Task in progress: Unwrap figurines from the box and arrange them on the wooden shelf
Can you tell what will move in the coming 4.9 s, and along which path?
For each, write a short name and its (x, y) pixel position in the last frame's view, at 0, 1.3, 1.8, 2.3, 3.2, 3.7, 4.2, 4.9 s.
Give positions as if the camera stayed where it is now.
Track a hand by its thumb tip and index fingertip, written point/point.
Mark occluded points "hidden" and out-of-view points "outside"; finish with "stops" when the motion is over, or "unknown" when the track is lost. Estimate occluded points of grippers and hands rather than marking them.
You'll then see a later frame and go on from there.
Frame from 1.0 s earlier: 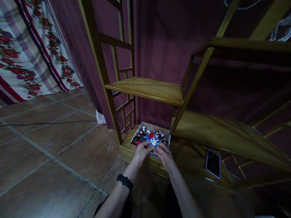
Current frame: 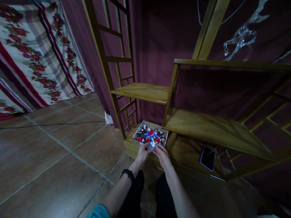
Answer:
white-haired figurine on blue base: (153, 145) (156, 149) (155, 149) (156, 150) (156, 149) stops
left hand: (154, 150)/(152, 143) (155, 156)/(155, 146) (154, 157)/(158, 147) (155, 159)/(160, 150) (154, 152)/(154, 146) (152, 152)/(152, 151) (152, 153)/(151, 152) (153, 155)/(152, 152)
right hand: (157, 147)/(157, 144) (157, 152)/(157, 148) (159, 153)/(161, 149) (160, 153)/(161, 150) (159, 152)/(159, 149) (157, 152)/(156, 149) (156, 152)/(156, 150) (154, 153)/(155, 150)

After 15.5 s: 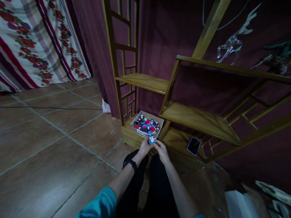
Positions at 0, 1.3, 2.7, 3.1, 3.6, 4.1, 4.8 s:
white-haired figurine on blue base: (152, 140) (156, 142) (215, 130) (224, 127) (225, 128) (227, 127) (184, 134)
left hand: (156, 145)/(153, 139) (155, 146)/(156, 141) (217, 137)/(214, 130) (225, 135)/(222, 128) (225, 134)/(224, 129) (225, 131)/(225, 130) (187, 140)/(186, 136)
right hand: (155, 144)/(154, 140) (156, 146)/(157, 140) (217, 138)/(216, 130) (226, 135)/(227, 128) (226, 135)/(228, 128) (229, 134)/(228, 129) (190, 141)/(188, 134)

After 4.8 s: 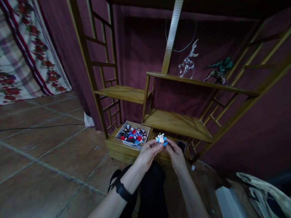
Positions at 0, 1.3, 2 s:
white-haired figurine on blue base: (161, 140) (151, 162) (162, 166)
left hand: (163, 146)/(162, 142) (144, 167)/(149, 162) (153, 171)/(160, 166)
right hand: (166, 146)/(165, 140) (149, 166)/(151, 157) (160, 169)/(161, 160)

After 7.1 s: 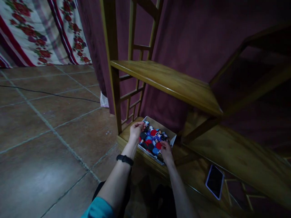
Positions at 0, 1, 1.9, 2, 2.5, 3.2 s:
left hand: (144, 125)/(144, 124) (141, 123)/(141, 121) (160, 151)/(160, 151) (162, 151)/(160, 151) (159, 152)/(159, 147) (159, 135)/(160, 136)
right hand: (162, 146)/(159, 143) (141, 141)/(142, 139) (166, 140)/(168, 139) (167, 140)/(168, 139) (167, 140)/(169, 139) (168, 138)/(169, 137)

